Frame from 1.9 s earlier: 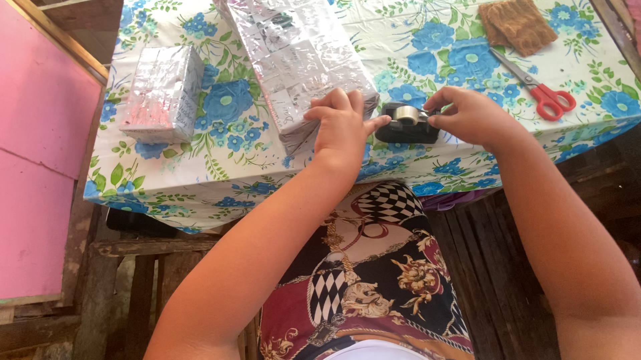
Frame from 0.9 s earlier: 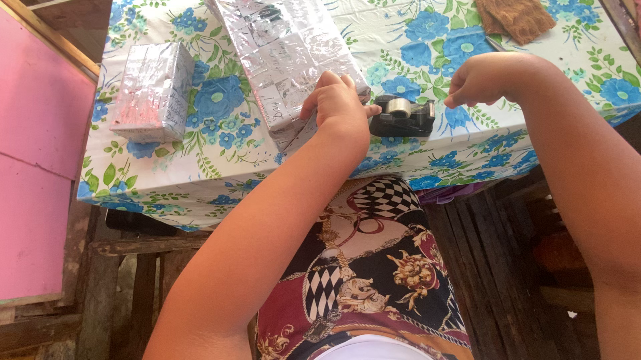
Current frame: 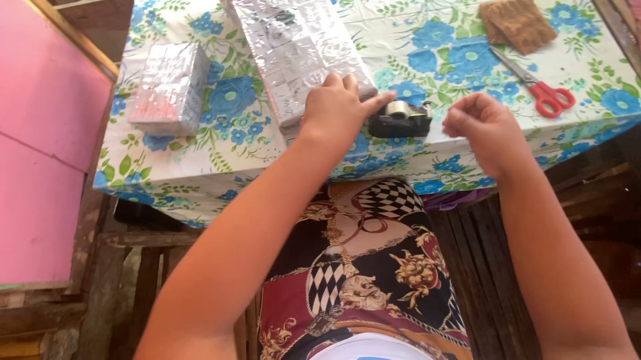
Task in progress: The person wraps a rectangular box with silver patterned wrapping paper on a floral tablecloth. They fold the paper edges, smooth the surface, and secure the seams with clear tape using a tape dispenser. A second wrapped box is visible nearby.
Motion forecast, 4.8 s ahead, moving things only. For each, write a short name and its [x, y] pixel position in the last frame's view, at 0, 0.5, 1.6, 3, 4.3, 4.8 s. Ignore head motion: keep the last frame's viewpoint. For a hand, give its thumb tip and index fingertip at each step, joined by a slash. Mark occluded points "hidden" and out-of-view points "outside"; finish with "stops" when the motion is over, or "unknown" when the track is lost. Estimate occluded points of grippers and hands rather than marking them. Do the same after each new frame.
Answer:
large silver wrapped box: [301, 52] [303, 56] [305, 60] [298, 57] [303, 61] [307, 64]
black tape dispenser: [401, 119] [401, 119] [401, 119] [401, 119] [393, 130] [393, 130]
left hand: [336, 120]/[389, 95] [327, 110]/[321, 105] [329, 103]/[323, 102] [325, 103]/[316, 89] [379, 118]/[324, 96] [375, 112]/[329, 95]
right hand: [452, 112]/[453, 111] [353, 152]/[334, 125] [316, 154]/[311, 133] [381, 121]/[396, 118] [412, 121]/[423, 120] [423, 115]/[427, 127]

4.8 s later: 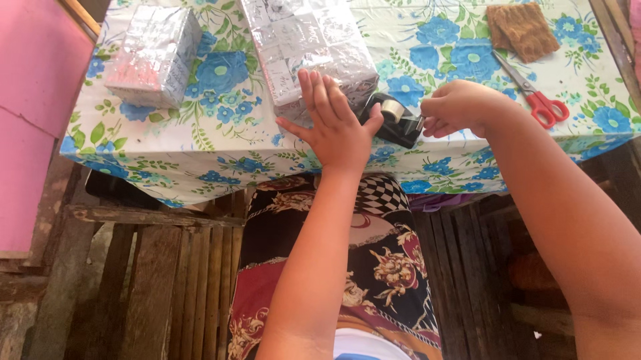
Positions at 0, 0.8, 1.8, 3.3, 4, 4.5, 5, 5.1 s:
large silver wrapped box: [307, 42] [313, 52] [300, 31] [312, 35] [314, 42] [318, 42] [296, 28] [295, 27]
left hand: [375, 100]/[329, 78] [377, 100]/[333, 79] [332, 86]/[310, 54] [314, 81]/[301, 44] [313, 81]/[299, 43] [301, 62]/[300, 42] [315, 82]/[299, 55] [314, 82]/[299, 54]
right hand: [424, 108]/[427, 121] [436, 136]/[438, 138] [358, 97]/[361, 87] [325, 77]/[334, 76] [328, 84]/[340, 72] [330, 85]/[344, 68] [333, 81]/[347, 63] [327, 77]/[340, 53]

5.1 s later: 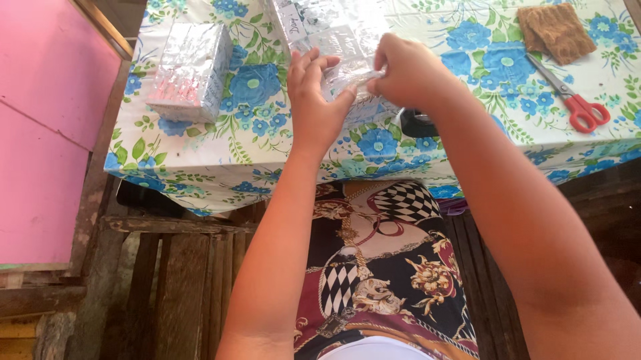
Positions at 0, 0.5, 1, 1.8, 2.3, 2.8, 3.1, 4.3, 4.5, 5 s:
large silver wrapped box: [338, 36] [341, 27] [347, 27] [342, 26] [350, 48] [350, 75] [347, 78] [351, 69] stops
black tape dispenser: [418, 123] [418, 123] [418, 123] [418, 123] [418, 123] [418, 123] [418, 123] [463, 113] stops
left hand: [351, 90]/[337, 62] [336, 119]/[341, 94] [342, 119]/[294, 64] [305, 109]/[290, 89] [291, 122]/[300, 103] [304, 122]/[295, 96] [325, 136]/[296, 103] [431, 123]/[434, 96] [435, 122]/[437, 103] [436, 121]/[432, 102]
right hand: [364, 85]/[378, 60] [384, 133]/[386, 96] [392, 125]/[392, 120] [398, 123]/[393, 111] [404, 136]/[411, 116] [388, 128]/[408, 103] [376, 129]/[395, 133] [475, 93]/[464, 97] [464, 101]/[460, 100] [477, 95]/[482, 87]

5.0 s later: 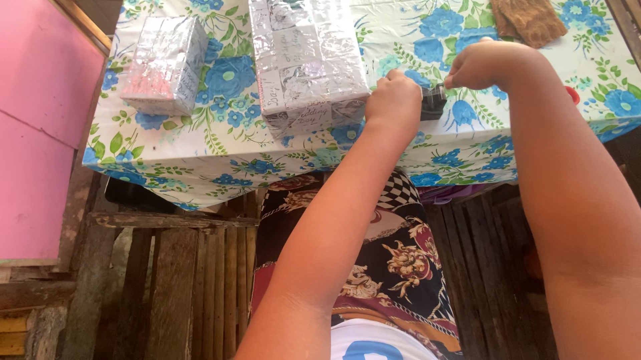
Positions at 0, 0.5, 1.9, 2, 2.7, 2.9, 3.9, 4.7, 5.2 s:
large silver wrapped box: [306, 52] [306, 52] [306, 52] [306, 52] [306, 52] [306, 52] [308, 76] stops
black tape dispenser: [430, 102] [430, 102] [399, 106] stops
left hand: [403, 113]/[399, 92] [403, 115]/[400, 94] [317, 184]/[312, 178] [313, 181]/[308, 176] [326, 169]/[318, 160] [337, 171]/[330, 160] [341, 109]/[343, 90] [339, 114]/[345, 90] [340, 107]/[343, 89]
right hand: [446, 84]/[452, 76] [460, 89]/[463, 80] [327, 182]/[323, 175] [320, 178]/[318, 167] [360, 152]/[361, 142] [349, 167]/[351, 154] [359, 125]/[363, 118] [354, 112]/[367, 114] [362, 111]/[376, 105]

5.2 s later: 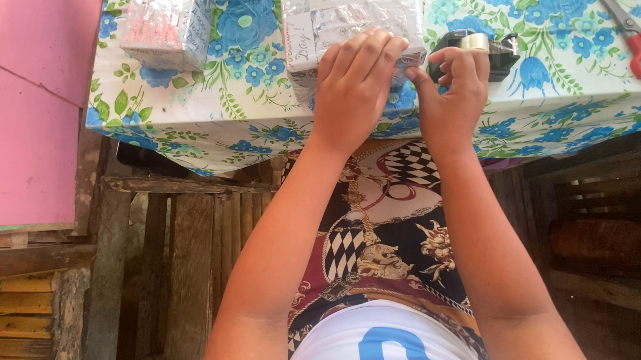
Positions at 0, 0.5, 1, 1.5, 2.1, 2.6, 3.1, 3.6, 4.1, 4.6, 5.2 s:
large silver wrapped box: [353, 25] [355, 19] [351, 9] stops
left hand: [390, 62]/[401, 36] [386, 67]/[404, 35] [452, 46]/[453, 24] [452, 43]/[457, 35] [442, 46]/[453, 46] [443, 45]/[454, 41] [492, 86]/[494, 12] [357, 164]/[351, 159] [306, 118]/[299, 117] [317, 100]/[299, 97] [323, 94]/[301, 93]
right hand: [411, 70]/[432, 62] [444, 62]/[438, 54] [514, 31]/[509, 24] [498, 45]/[496, 32] [536, 39]/[543, 26] [519, 53]/[516, 55] [558, 62]/[554, 64] [385, 161]/[372, 154] [369, 141]/[373, 113] [362, 162]/[365, 142] [365, 165]/[368, 144]

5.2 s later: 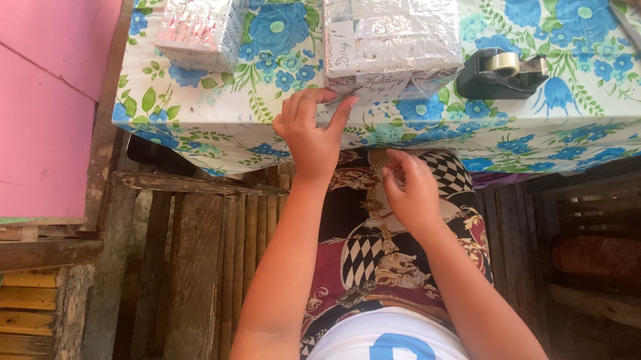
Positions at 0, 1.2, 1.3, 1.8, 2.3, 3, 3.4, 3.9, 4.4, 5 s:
large silver wrapped box: [392, 36] [392, 31] [392, 33] [392, 31] [392, 29] [391, 32] [391, 32] [392, 26] [397, 11] outside
left hand: [355, 101]/[334, 99] [356, 106]/[344, 104] [356, 105]/[343, 102] [365, 122]/[350, 121] [361, 114]/[347, 113] [356, 111]/[342, 109] [359, 101]/[337, 97] [351, 96]/[315, 87] [306, 90]/[307, 83] [306, 72]/[259, 50]
right hand: [385, 172]/[390, 152] [398, 79]/[395, 46] [397, 80]/[394, 46] [396, 80]/[393, 45] [396, 82]/[392, 47] [395, 81]/[393, 48] [395, 82]/[392, 48] [395, 84]/[392, 50] [436, 75]/[447, 35] [388, 145]/[378, 116]

